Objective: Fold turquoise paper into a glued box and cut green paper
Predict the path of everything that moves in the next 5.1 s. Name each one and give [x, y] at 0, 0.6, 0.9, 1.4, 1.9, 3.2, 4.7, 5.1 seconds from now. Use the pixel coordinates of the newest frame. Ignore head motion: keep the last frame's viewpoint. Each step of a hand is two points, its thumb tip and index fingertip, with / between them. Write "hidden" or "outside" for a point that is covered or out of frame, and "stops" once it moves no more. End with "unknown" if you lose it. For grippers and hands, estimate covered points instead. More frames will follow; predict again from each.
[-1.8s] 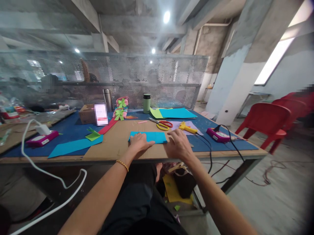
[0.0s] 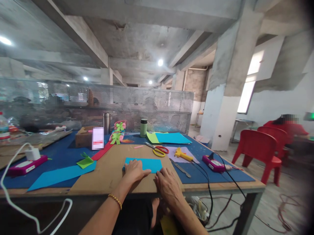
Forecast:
left hand: [149, 170]/[141, 167] [149, 170]/[140, 166] [150, 170]/[140, 166] [137, 167]/[137, 169] [120, 165]/[123, 167] [126, 169]/[128, 171] [129, 175]/[138, 170] [130, 177]/[139, 169]
right hand: [156, 176]/[156, 178] [155, 176]/[157, 180] [153, 174]/[155, 177] [145, 175]/[144, 173] stops

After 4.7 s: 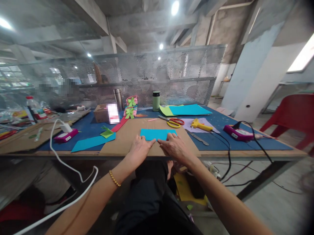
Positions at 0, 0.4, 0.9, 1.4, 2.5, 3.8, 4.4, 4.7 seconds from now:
left hand: [147, 144]/[154, 140] [147, 145]/[156, 139] [147, 145]/[156, 140] [146, 145]/[156, 140] [147, 140]/[149, 139] [167, 145]/[159, 143] stops
right hand: [161, 145]/[160, 142] [161, 144]/[161, 143] [173, 144]/[176, 148] [184, 145]/[186, 148] [162, 144]/[164, 146] [168, 142]/[175, 144] [174, 144]/[179, 145] [180, 143]/[186, 144]

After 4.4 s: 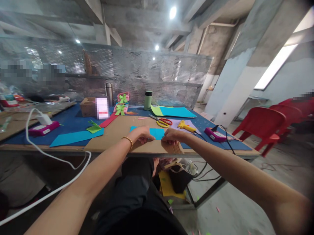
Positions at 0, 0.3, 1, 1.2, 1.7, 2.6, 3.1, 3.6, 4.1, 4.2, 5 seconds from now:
left hand: [154, 141]/[148, 141] [154, 141]/[148, 141] [153, 141]/[147, 140] [148, 141]/[143, 140] [134, 139]/[128, 139] [129, 136]/[124, 137] [157, 146]/[155, 140] [152, 148]/[152, 141] stops
right hand: [162, 141]/[167, 143] [167, 141]/[172, 142] [155, 140]/[161, 141] [155, 141]/[161, 142] [156, 140]/[162, 141] [156, 140]/[162, 142] [162, 139]/[162, 138] [162, 144]/[162, 146] [162, 140]/[161, 141] [161, 138]/[161, 139] [156, 137]/[158, 137]

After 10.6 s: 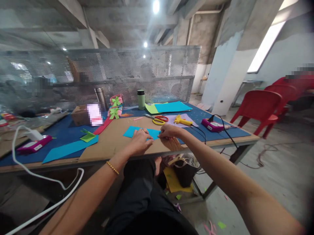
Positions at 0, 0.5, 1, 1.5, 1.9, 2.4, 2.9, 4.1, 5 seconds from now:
left hand: [153, 140]/[152, 141] [153, 141]/[150, 144] [153, 142]/[150, 143] [151, 144]/[148, 143] [147, 145]/[145, 144] [145, 141]/[145, 143] [147, 145]/[148, 145] stops
right hand: [159, 137]/[164, 139] [159, 137]/[163, 139] [159, 137]/[164, 139] [158, 137]/[163, 139] [158, 137]/[163, 138] [158, 137]/[163, 138] [158, 137]/[162, 137] [155, 138]/[155, 138] [149, 150]/[153, 145]

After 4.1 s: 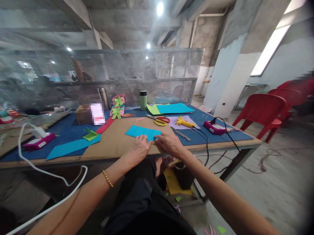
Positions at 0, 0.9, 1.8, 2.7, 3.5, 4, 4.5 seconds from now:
left hand: [148, 145]/[150, 144] [149, 146]/[150, 145] [140, 156]/[140, 146] [138, 146]/[137, 151] [137, 144]/[137, 147] [138, 146]/[138, 149] [136, 143]/[136, 147]
right hand: [157, 139]/[157, 139] [150, 151]/[154, 146] [139, 154]/[138, 146] [147, 155]/[143, 151] stops

